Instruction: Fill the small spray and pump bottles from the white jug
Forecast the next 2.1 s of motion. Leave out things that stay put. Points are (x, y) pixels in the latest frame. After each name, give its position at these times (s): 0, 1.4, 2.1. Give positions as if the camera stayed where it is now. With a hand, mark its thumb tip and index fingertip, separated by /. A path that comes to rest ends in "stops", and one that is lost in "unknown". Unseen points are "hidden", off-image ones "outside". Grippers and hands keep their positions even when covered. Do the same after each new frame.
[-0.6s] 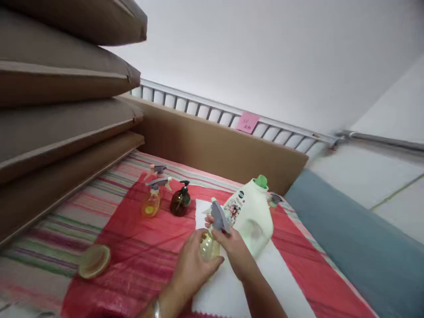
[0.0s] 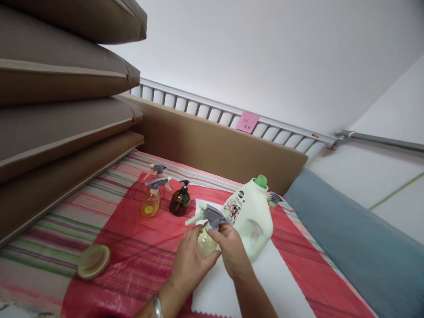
yellow translucent spray bottle: (207, 243) (222, 285) (214, 246)
grey and pale green trigger spray head: (212, 216) (165, 242) (166, 244)
left hand: (214, 251)/(205, 227) (227, 304)/(231, 295) (220, 249)/(210, 227)
right hand: (209, 229)/(209, 223) (175, 240)/(167, 232) (267, 234)/(269, 228)

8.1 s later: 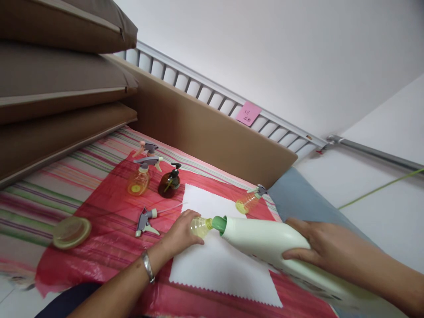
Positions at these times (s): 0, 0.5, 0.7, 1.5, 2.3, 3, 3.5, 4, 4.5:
yellow translucent spray bottle: (198, 228) (198, 228) (198, 228) (197, 226) (200, 235) (191, 231) (148, 203) (143, 200) (188, 233)
grey and pale green trigger spray head: (145, 222) (145, 222) (145, 222) (145, 222) (145, 222) (145, 222) (145, 222) (151, 232) (312, 240)
white jug with green spout: (288, 254) (288, 255) (288, 255) (280, 260) (225, 187) (220, 185) stops
left hand: (203, 243)/(201, 218) (203, 243)/(202, 218) (203, 243)/(201, 218) (201, 241)/(200, 216) (206, 255)/(203, 222) (201, 250)/(196, 215) (156, 205)/(153, 185) (149, 200)/(145, 180) (193, 242)/(193, 214)
right hand: (283, 249)/(290, 241) (283, 249)/(292, 241) (283, 249)/(292, 241) (281, 257)/(287, 246) (231, 187)/(233, 193) (215, 217)/(217, 213) unknown

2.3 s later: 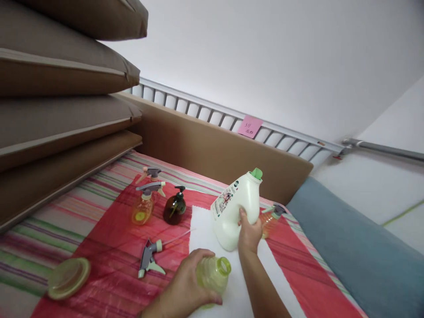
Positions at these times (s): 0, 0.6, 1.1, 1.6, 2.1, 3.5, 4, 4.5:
yellow translucent spray bottle: (211, 276) (200, 274) (149, 239) (144, 236) (197, 277) (214, 290) (212, 290) (210, 287)
grey and pale green trigger spray head: (149, 257) (149, 257) (149, 257) (156, 273) (361, 297) (245, 276) (235, 277) (232, 275)
left hand: (221, 307)/(215, 257) (213, 302)/(204, 250) (158, 242)/(155, 217) (151, 236)/(146, 212) (204, 289)/(200, 250) (224, 317)/(218, 269) stops
right hand: (242, 210)/(246, 216) (228, 250)/(230, 243) unknown

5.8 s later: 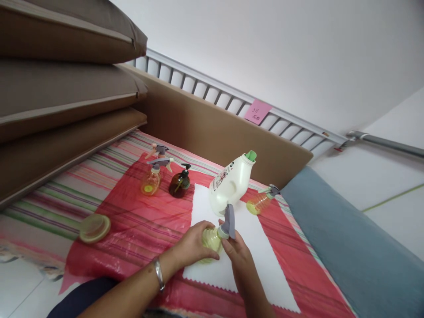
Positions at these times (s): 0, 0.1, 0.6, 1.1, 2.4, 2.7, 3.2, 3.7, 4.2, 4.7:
yellow translucent spray bottle: (210, 242) (210, 242) (210, 242) (210, 253) (225, 248) (264, 268) (288, 267) (283, 264) (279, 265) (305, 231)
grey and pale green trigger spray head: (228, 223) (228, 225) (231, 228) (226, 216) (226, 209) (259, 205) (287, 210) (284, 215) (296, 237) (306, 206)
left hand: (220, 260)/(215, 229) (219, 259)/(215, 229) (219, 260)/(216, 229) (229, 226)/(222, 216) (233, 224)/(224, 214) (270, 227)/(254, 211) (297, 229)/(280, 215) (300, 239)/(276, 219) (336, 240)/(344, 239) (306, 206)/(301, 205)
right hand: (223, 235)/(223, 221) (224, 235)/(222, 222) (221, 236)/(222, 223) (220, 231)/(217, 219) (212, 263)/(226, 227) (273, 262)/(251, 244) (293, 261)/(261, 253) (288, 264)/(259, 248) (289, 257)/(276, 266) (269, 257)/(255, 255)

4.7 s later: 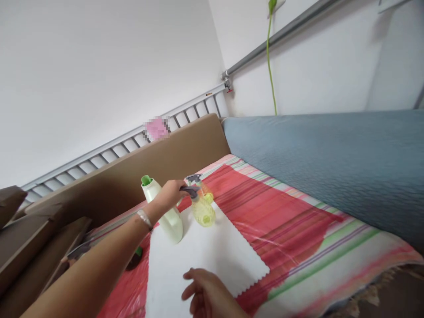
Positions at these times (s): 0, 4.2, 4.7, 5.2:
yellow translucent spray bottle: (203, 210) (211, 206) stops
grey and pale green trigger spray head: (190, 191) (202, 189) stops
dark green pump bottle: (135, 257) hidden hidden (184, 285)
black pump head with tube: hidden outside (112, 309) (113, 310)
left hand: (187, 192)/(188, 193) outside/(113, 295) outside/(123, 289) outside/(120, 291)

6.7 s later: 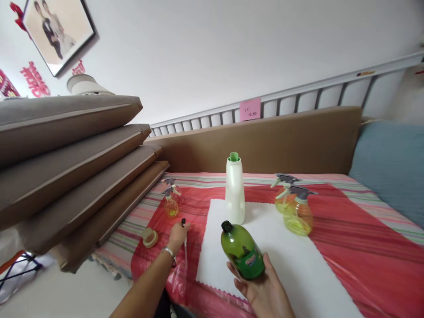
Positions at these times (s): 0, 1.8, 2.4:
white jug with green spout: (235, 191) hidden (286, 301)
dark green pump bottle: (242, 252) (213, 253) (210, 254)
left hand: (188, 224)/(186, 225) (215, 269)/(210, 239) (217, 269)/(206, 238)

